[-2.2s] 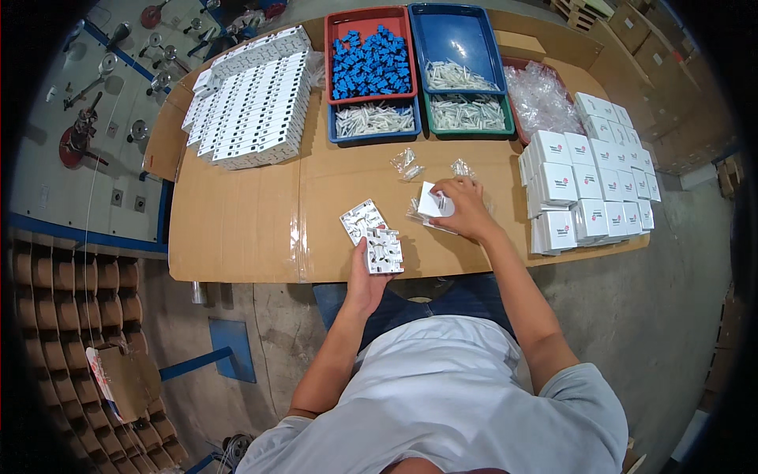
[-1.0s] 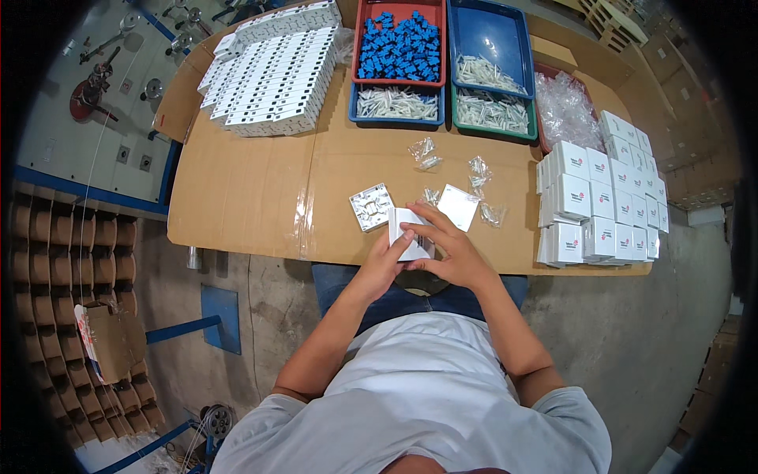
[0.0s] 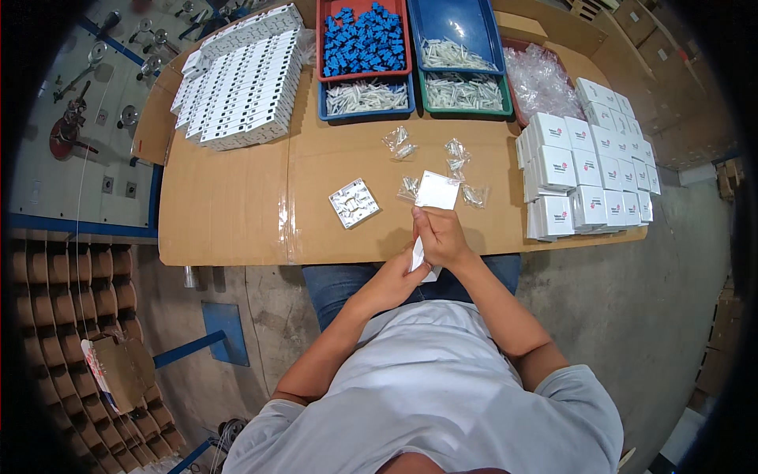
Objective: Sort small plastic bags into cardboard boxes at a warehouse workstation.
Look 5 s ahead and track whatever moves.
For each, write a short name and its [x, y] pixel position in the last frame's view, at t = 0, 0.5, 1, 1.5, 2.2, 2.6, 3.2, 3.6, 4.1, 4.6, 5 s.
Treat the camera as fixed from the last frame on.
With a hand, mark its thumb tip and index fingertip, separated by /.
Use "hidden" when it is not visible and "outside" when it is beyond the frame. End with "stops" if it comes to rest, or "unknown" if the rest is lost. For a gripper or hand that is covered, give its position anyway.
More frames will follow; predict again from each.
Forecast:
white plastic socket base: [418, 255] [401, 235] [405, 239] [402, 239] [419, 247] [419, 235] hidden hidden hidden hidden hidden
white square cover with logo: [423, 256] [411, 233] [410, 238] [405, 240] [423, 246] [423, 233] [568, 216] [562, 212] stops
white plastic socket base: [353, 203] [353, 203] [353, 203] [353, 203] [353, 203] [353, 203] [356, 202] [354, 205] [361, 224] [401, 230] [392, 229]
white square cover with logo: [438, 191] [438, 191] [438, 191] [438, 191] [438, 191] [438, 191] [438, 191] [438, 191] [439, 188] [433, 225] [414, 210]
left hand: [429, 264]/[432, 259] [397, 227]/[403, 210] [390, 218]/[420, 218] [388, 220]/[413, 219] [432, 257]/[433, 240] [411, 231]/[416, 218] [360, 211]/[337, 182] [356, 226]/[323, 193] [355, 230]/[339, 198] [383, 212]/[413, 195] [372, 204]/[394, 184]
right hand: [414, 213]/[421, 232] [414, 268]/[415, 200] [400, 265]/[405, 206] [397, 271]/[398, 211] [419, 196]/[423, 213] [439, 232]/[437, 220] [571, 233]/[566, 235] [566, 237]/[559, 250] [446, 210]/[448, 200] [454, 205]/[448, 201] [443, 217]/[440, 193]

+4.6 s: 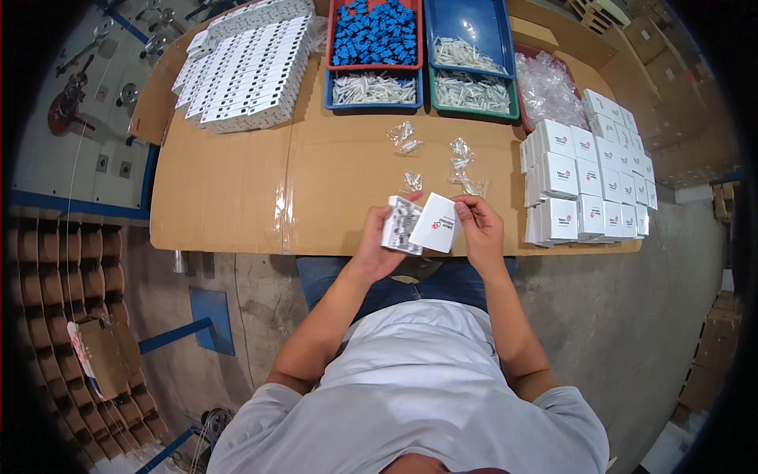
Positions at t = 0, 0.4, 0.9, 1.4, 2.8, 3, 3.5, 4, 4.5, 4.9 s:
white plastic socket base: [403, 225] [394, 224] [388, 223] [398, 219] [381, 221] [382, 221] [410, 233] [432, 228] [425, 215] [432, 229]
white square cover with logo: [436, 223] [418, 206] [397, 219] [410, 213] [394, 223] [394, 224] [421, 238] [443, 233] [432, 210] [436, 222]
left hand: [386, 206]/[416, 191] [375, 197]/[398, 179] [366, 202]/[393, 182] [410, 236]/[402, 193] [370, 247]/[384, 185] [375, 240]/[384, 185] [418, 245]/[411, 204] [435, 250]/[434, 231] [417, 218]/[405, 190] [425, 236]/[425, 216]
right hand: [458, 204]/[451, 200] [446, 215]/[444, 192] [411, 242]/[418, 231] [405, 262]/[414, 202] [395, 264]/[403, 210] [393, 266]/[399, 210] [433, 196]/[420, 207] [450, 185]/[445, 204] [440, 236]/[443, 219] [439, 242]/[442, 228]

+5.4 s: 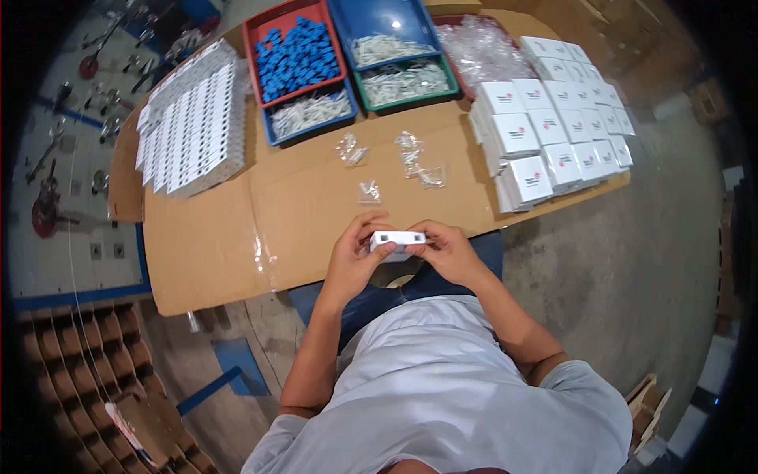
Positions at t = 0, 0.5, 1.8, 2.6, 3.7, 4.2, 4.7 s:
white square cover with logo: [399, 236] [525, 194] [533, 171] stops
small clear bag of white parts: [370, 191] [370, 191] [367, 197] [357, 198] [340, 130] [356, 71] [383, 42]
small clear bag of white parts: [431, 177] [431, 177] [438, 189] [446, 175] [424, 124] [432, 83] [413, 38]
left hand: [392, 240]/[390, 221] [393, 225]/[386, 203] [372, 197]/[360, 188] [364, 217]/[367, 205] [333, 113]/[347, 124] [363, 61]/[363, 68] [375, 27]/[389, 38]
right hand: [408, 249]/[406, 239] [526, 219]/[522, 215] [441, 182]/[442, 180] [454, 165]/[442, 159] [434, 115]/[434, 115] [434, 71]/[431, 68] [418, 23]/[408, 25]

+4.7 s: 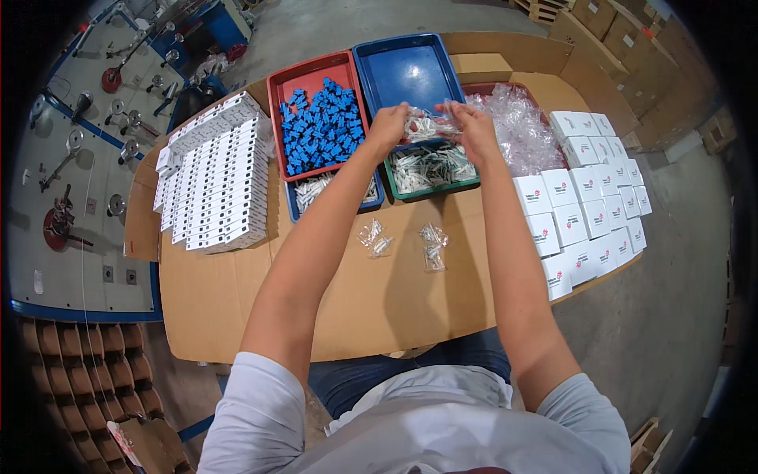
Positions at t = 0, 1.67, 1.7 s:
small clear bag of white parts: [416, 122] [419, 93] [419, 94]
small clear bag of white parts: [448, 123] [440, 105] [438, 105]
left hand: [407, 103]/[422, 115] [417, 102]/[418, 95] [419, 103]/[421, 95]

